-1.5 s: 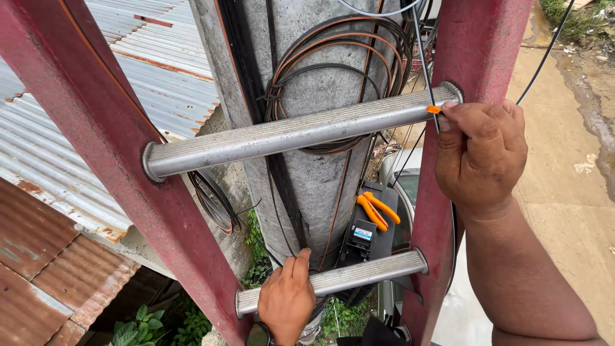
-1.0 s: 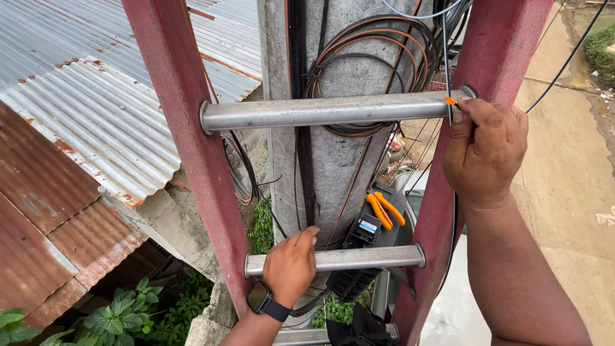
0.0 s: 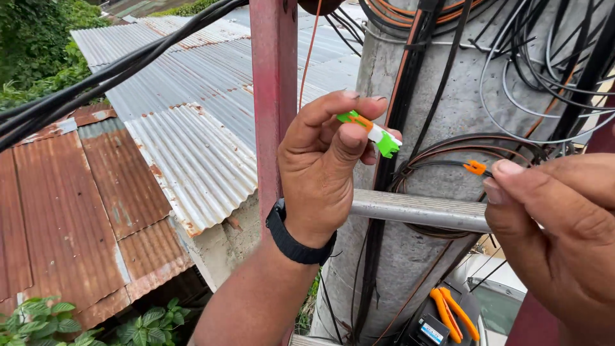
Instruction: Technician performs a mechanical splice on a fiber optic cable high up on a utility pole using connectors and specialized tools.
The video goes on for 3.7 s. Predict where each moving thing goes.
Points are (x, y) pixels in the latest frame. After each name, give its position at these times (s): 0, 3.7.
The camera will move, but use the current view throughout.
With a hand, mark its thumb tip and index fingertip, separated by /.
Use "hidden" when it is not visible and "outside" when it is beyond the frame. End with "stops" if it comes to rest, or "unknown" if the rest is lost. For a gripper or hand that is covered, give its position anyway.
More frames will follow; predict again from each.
green, orange and white fiber connector: (370, 131) (381, 171)
left hand: (350, 136)/(352, 109) (348, 170)/(362, 151)

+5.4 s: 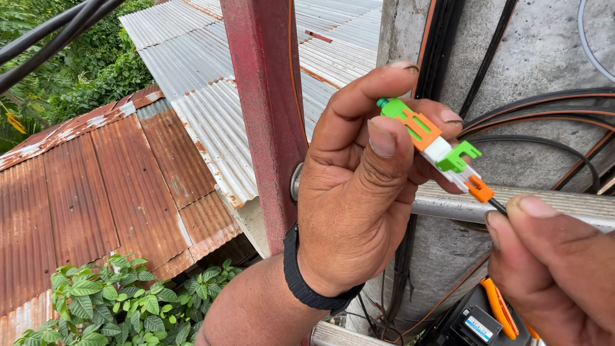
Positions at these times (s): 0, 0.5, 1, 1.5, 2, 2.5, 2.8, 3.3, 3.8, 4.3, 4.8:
black fiber cable with orange end clip: hidden hidden (494, 167) (493, 160) (490, 162) (488, 165) (482, 171) (484, 161) (470, 162) stops
left hand: (385, 141)/(402, 111) (383, 158)/(395, 117) (383, 156)/(388, 116) (391, 154)/(394, 123) (390, 164)/(394, 128) (403, 162)/(404, 135) (403, 158)/(404, 135) (414, 144)/(404, 93) (414, 151)/(406, 122) (410, 149)/(404, 108) (412, 145)/(405, 108)

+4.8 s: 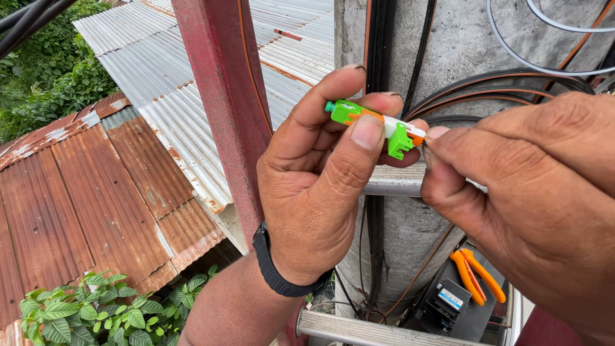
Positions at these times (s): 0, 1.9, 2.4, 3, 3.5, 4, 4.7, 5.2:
black fiber cable with orange end clip: (418, 139) hidden hidden hidden hidden hidden (474, 253) (499, 145)
green, orange and white fiber connector: (381, 123) hidden hidden hidden hidden hidden (430, 248) (377, 224)
orange plastic fiber length guide: hidden hidden hidden hidden hidden hidden (464, 280) (439, 234)
left hand: (364, 132)/(357, 97) (441, 186)/(450, 171) (506, 314)/(505, 302) (497, 275)/(492, 271) (491, 286)/(488, 281) (535, 294)/(530, 295) (466, 246)/(491, 255) (459, 242)/(448, 201)
right hand: (427, 161)/(435, 137) outside unknown

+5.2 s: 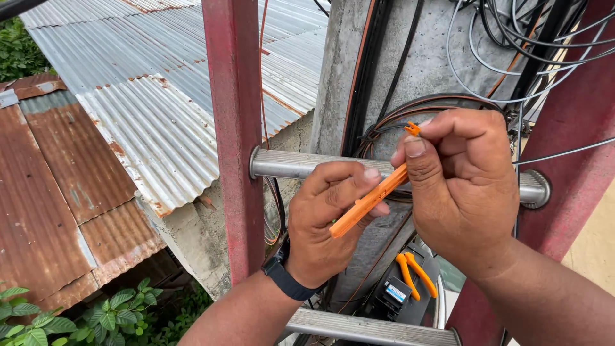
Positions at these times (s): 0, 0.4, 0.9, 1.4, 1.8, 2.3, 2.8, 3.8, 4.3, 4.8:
black fiber cable with orange end clip: (413, 130) (380, 135) (417, 145) (438, 132) (377, 154) (385, 188) (396, 188) (388, 199) stops
green, orange and white fiber connector: (323, 194) (281, 165) (326, 206) (320, 192) (289, 200) (275, 198) (270, 205) (274, 216) (273, 219) (275, 224)
orange plastic fiber length guide: (370, 200) (304, 134) (379, 199) (385, 192) (304, 178) (290, 169) (284, 180) (294, 192) (292, 196) (295, 206)
left hand: (385, 210)/(378, 171) (306, 152)/(322, 122) (365, 203)/(388, 209) (367, 194)/(364, 140) (326, 192)/(330, 161) (306, 185)/(314, 150) (297, 195)/(308, 170) (305, 212)/(321, 185) (305, 216)/(322, 184) (310, 222)/(320, 204)
right hand: (412, 147)/(433, 135) (396, 135)/(412, 123) (425, 142)/(443, 132) (437, 142)/(463, 127) (388, 169)/(404, 149) (401, 189)/(406, 174) (414, 200)/(413, 179) (399, 216)/(402, 189) (399, 212)/(400, 189) (397, 216)/(399, 192)

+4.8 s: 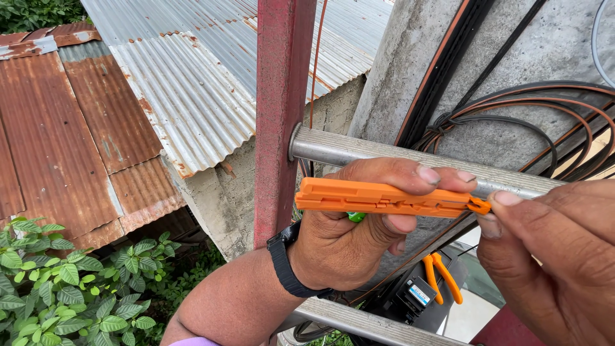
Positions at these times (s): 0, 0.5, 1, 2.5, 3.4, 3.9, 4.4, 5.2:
black fiber cable with orange end clip: (479, 206) (475, 206) (475, 205) (470, 209) (475, 211) (485, 173) (576, 165) (392, 215)
green, orange and white fiber connector: (356, 216) (352, 215) (355, 211) (355, 212) (354, 210) (397, 202) (436, 223) (391, 165)
orange plastic fiber length guide: (382, 199) (378, 197) (380, 192) (377, 193) (380, 191) (455, 164) (502, 220) hidden
left hand: (403, 222)/(413, 201) (399, 223)/(415, 195) (402, 219)/(417, 189) (400, 217)/(413, 192) (401, 217)/(416, 192) (447, 189)/(465, 156) (489, 228)/(509, 210) (369, 124)/(425, 110)
right hand: (489, 225)/(507, 200) (487, 225)/(502, 200) (487, 228)/(502, 202) (481, 237)/(496, 208) (485, 234)/(499, 206) (487, 186)/(508, 168) (540, 176)/(592, 155) (414, 226)/(416, 209)

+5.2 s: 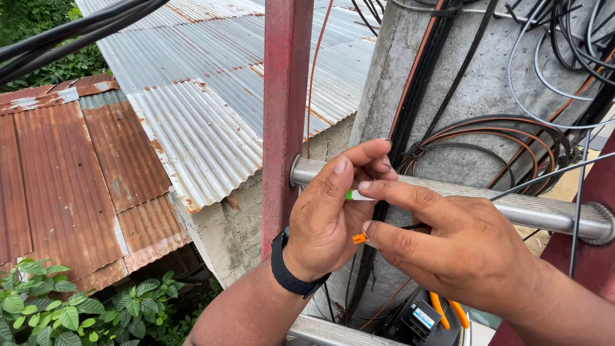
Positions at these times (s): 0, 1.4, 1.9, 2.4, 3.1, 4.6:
black fiber cable with orange end clip: (360, 238) (429, 218) hidden hidden (408, 183) (408, 201)
green, orange and white fiber connector: (357, 195) (368, 202) (379, 189) (388, 178) (381, 171) (360, 183)
left hand: (336, 162)/(382, 149) (367, 218)/(367, 206) (339, 261)/(338, 252) (362, 210)/(358, 194) (374, 177)/(374, 155) (336, 190)/(344, 174)
right hand: (380, 248)/(378, 232) (472, 231)/(464, 217) unknown

